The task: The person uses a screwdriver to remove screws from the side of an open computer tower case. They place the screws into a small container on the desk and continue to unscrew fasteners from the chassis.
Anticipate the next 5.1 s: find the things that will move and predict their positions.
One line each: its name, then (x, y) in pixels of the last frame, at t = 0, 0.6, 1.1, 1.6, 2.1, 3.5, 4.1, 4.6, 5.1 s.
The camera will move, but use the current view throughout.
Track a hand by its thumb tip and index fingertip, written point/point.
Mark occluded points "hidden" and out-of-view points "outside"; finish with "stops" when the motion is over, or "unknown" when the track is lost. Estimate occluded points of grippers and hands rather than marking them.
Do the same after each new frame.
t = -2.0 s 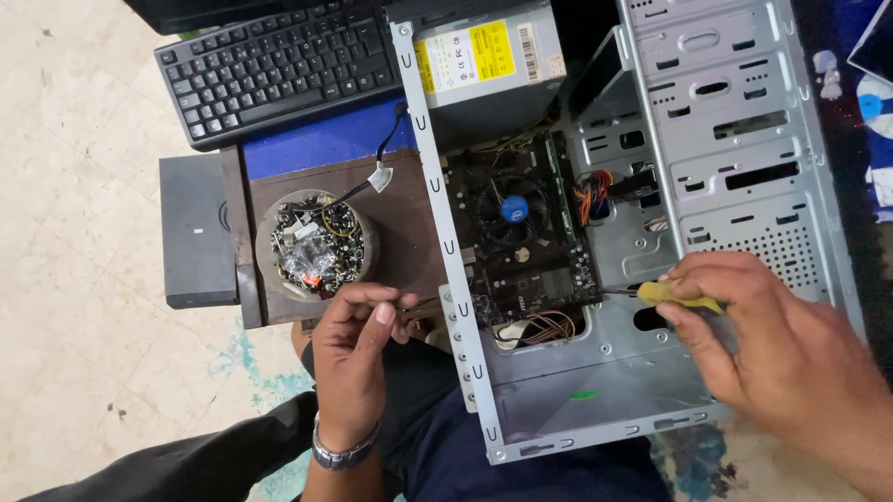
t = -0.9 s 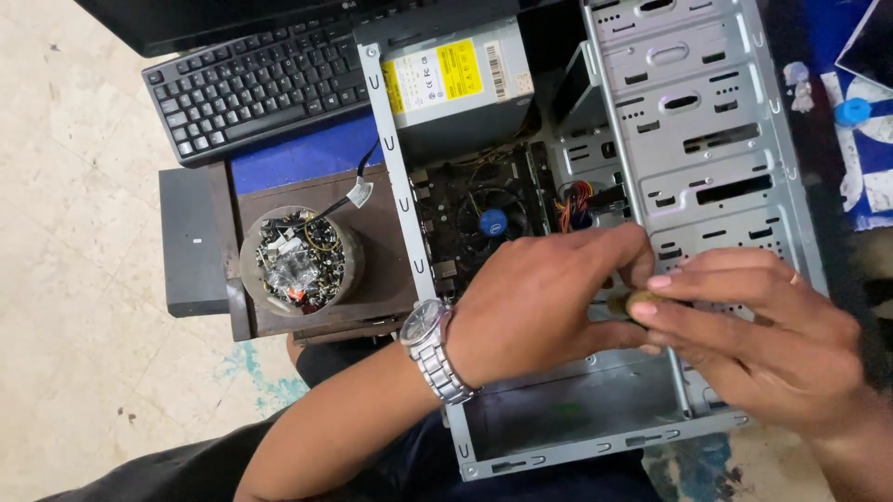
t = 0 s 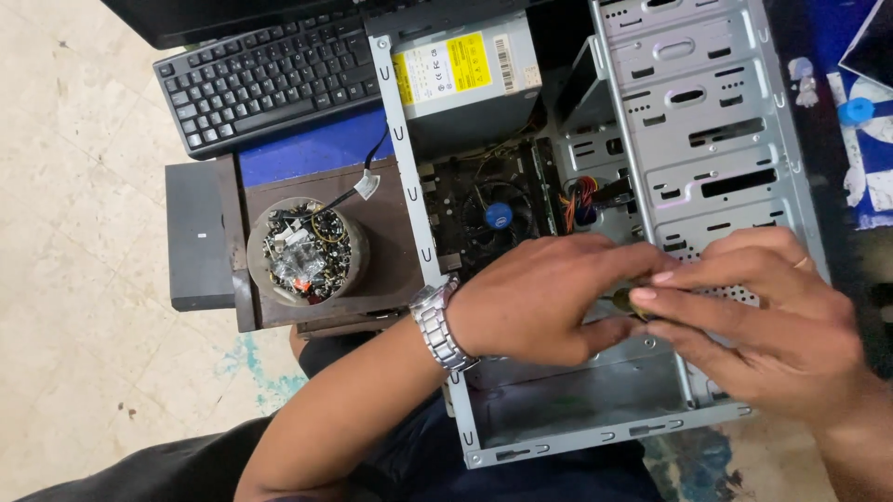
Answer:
yellow-handled screwdriver: (628, 300) (641, 318) (645, 314) (644, 312) (642, 310) (626, 303) (635, 262) (627, 265) (626, 264)
left hand: (636, 327)/(667, 284) (641, 340)/(649, 299) (641, 335)/(651, 308) (635, 316)/(685, 252) (622, 330)/(640, 286) (428, 313)/(437, 277) stops
right hand: (654, 330)/(645, 290) (653, 354)/(637, 291) (672, 338)/(645, 289) (663, 338)/(628, 313) (664, 327)/(641, 278) (643, 336)/(625, 281) (640, 293)/(661, 244) (629, 298)/(640, 246) (619, 292)/(641, 246)

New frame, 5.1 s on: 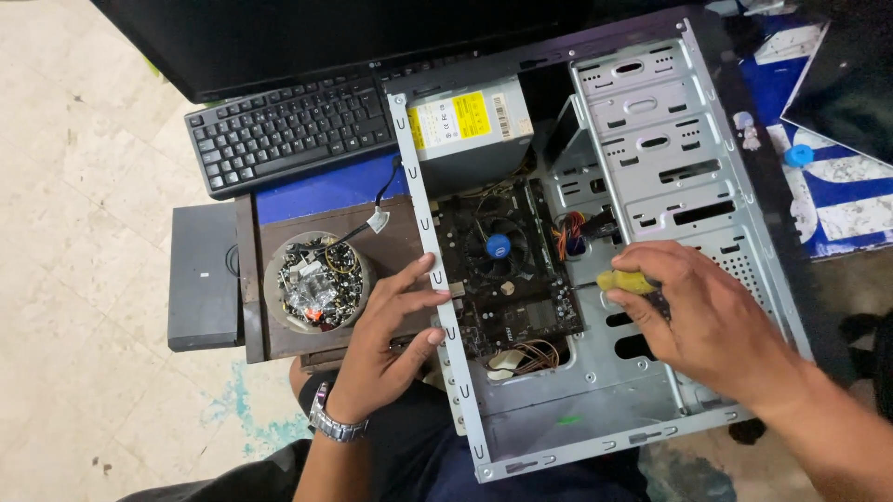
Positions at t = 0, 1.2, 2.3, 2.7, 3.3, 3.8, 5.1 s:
yellow-handled screwdriver: (614, 282) (617, 283) (611, 271) (612, 274) (608, 269) (614, 258) (618, 266)
right hand: (610, 308)/(626, 264) (618, 311)/(630, 264) (653, 279)/(606, 247) (635, 267)/(606, 208) (605, 257)/(603, 221) (620, 284)/(604, 238) (622, 283)/(610, 248)

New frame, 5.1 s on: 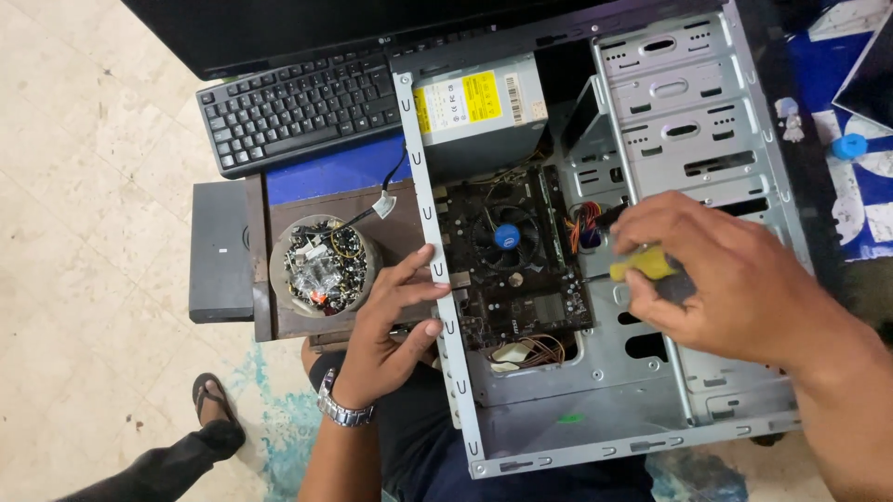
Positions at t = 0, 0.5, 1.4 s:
right hand: (635, 285)/(623, 247) (614, 304)/(631, 266) (636, 285)/(630, 260)

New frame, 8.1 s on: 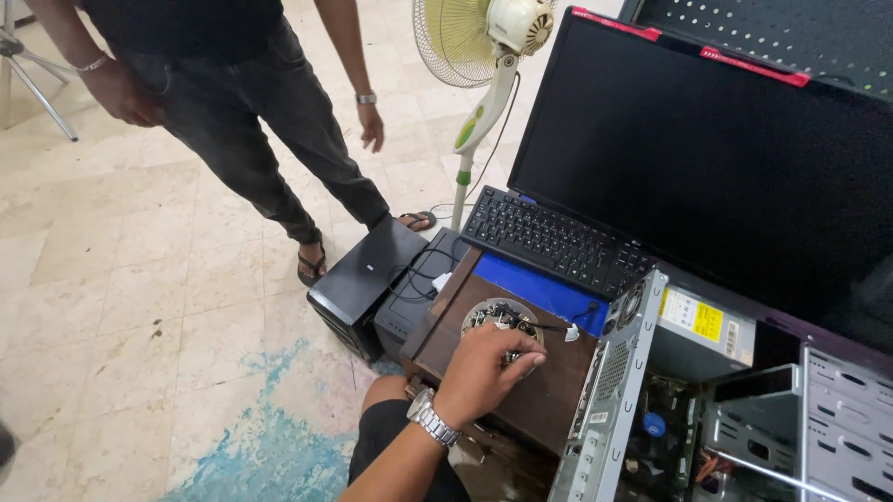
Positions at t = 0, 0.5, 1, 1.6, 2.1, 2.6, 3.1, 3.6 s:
yellow-handled screwdriver: hidden hidden (796, 493) (790, 468) outside outside (702, 481) (677, 479)
small metal screw: hidden (652, 428) (681, 435) (675, 422) (639, 461) hidden hidden hidden
left hand: (544, 358)/(542, 357) (641, 436)/(636, 417) (675, 436)/(673, 424) (670, 428)/(665, 418) (661, 432)/(664, 405) (635, 429)/(638, 424) stops

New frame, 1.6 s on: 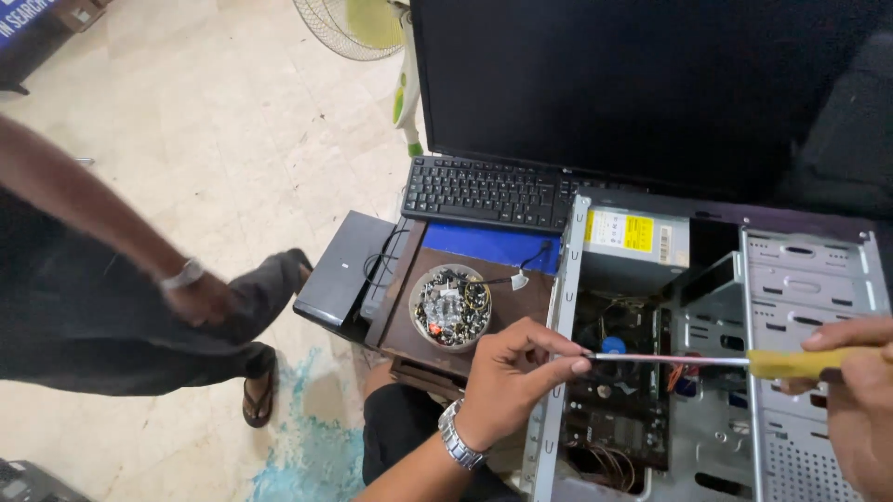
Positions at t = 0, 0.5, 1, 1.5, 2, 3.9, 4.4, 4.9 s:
yellow-handled screwdriver: (746, 363) (768, 401) (695, 416) (633, 405) (611, 408) hidden hidden hidden
small metal screw: (589, 356) (588, 396) hidden hidden hidden hidden hidden hidden
left hand: (585, 363)/(580, 353) (578, 369)/(578, 341) (564, 370)/(569, 364) (563, 369)/(567, 365) (563, 371)/(567, 368) (574, 360)/(577, 372) (601, 407)/(603, 395) (604, 397)/(609, 390)
right hand: (840, 355)/(830, 340) (873, 383)/(835, 366) (722, 420)/(745, 444) (634, 425)/(654, 407) (609, 435)/(622, 410) (601, 418)/(578, 397) (586, 421)/(572, 397) (587, 410)/(582, 400)

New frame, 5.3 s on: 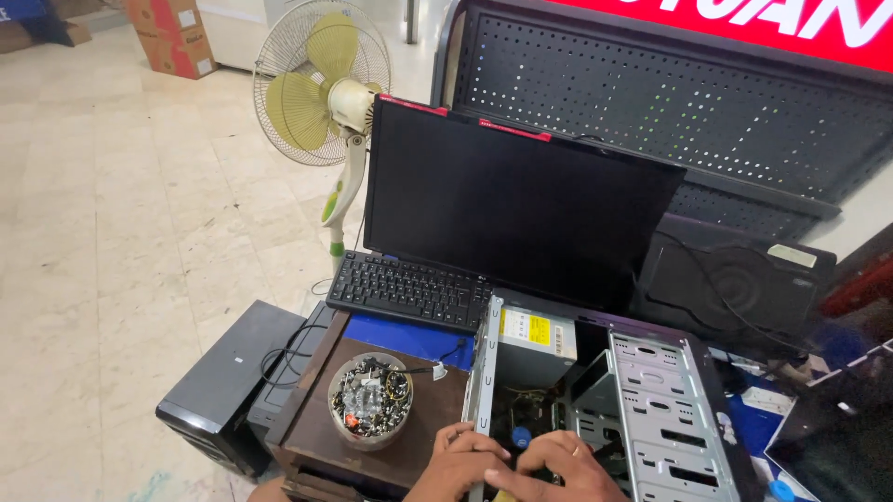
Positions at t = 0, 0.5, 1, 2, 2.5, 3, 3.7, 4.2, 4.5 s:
yellow-handled screwdriver: (502, 496) (509, 497) (517, 499) hidden hidden outside (514, 485) (514, 472) hidden
left hand: (511, 491)/(519, 478) outside outside outside/(521, 498) outside/(519, 469) outside/(527, 469) outside/(484, 477) (444, 495)/(478, 498) (451, 493)/outside
right hand: (503, 501)/(483, 468) outside/(493, 496) outside/(497, 475) outside/(502, 483) outside/(501, 497) outside/(497, 483) outside/(500, 461) outside/(494, 475) outside/(495, 463)

